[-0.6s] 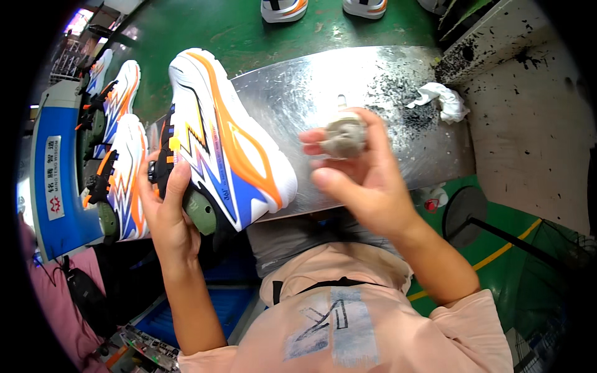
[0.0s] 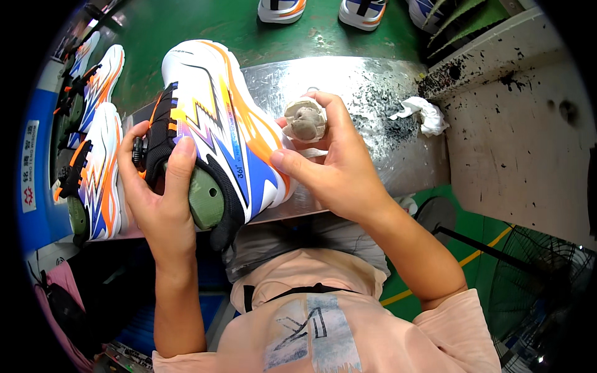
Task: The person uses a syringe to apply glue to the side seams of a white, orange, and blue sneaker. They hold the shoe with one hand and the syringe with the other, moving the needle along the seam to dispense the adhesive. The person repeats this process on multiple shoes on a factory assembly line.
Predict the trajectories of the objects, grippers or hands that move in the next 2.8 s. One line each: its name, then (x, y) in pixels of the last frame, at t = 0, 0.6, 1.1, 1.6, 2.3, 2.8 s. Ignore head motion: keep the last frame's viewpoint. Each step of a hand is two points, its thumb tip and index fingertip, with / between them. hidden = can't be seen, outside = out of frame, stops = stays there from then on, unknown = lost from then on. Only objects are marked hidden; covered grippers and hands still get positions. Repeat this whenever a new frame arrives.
white, orange and blue sneaker: (216, 135) (232, 127) (226, 129) (224, 133) (209, 145) (196, 67)
glue syringe with cloth-wrapped plunger: (306, 117) (379, 154) (351, 168) (344, 188) (371, 168) (390, 141)
left hand: (182, 141)/(152, 124) (187, 118)/(157, 103) (182, 123)/(155, 108) (181, 122)/(153, 107) (155, 172)/(151, 150) (150, 59)/(155, 48)
right hand: (279, 155)/(298, 102) (378, 172)/(378, 145) (420, 151)/(361, 162) (422, 209)/(340, 192) (355, 220)/(361, 191) (373, 186)/(379, 157)

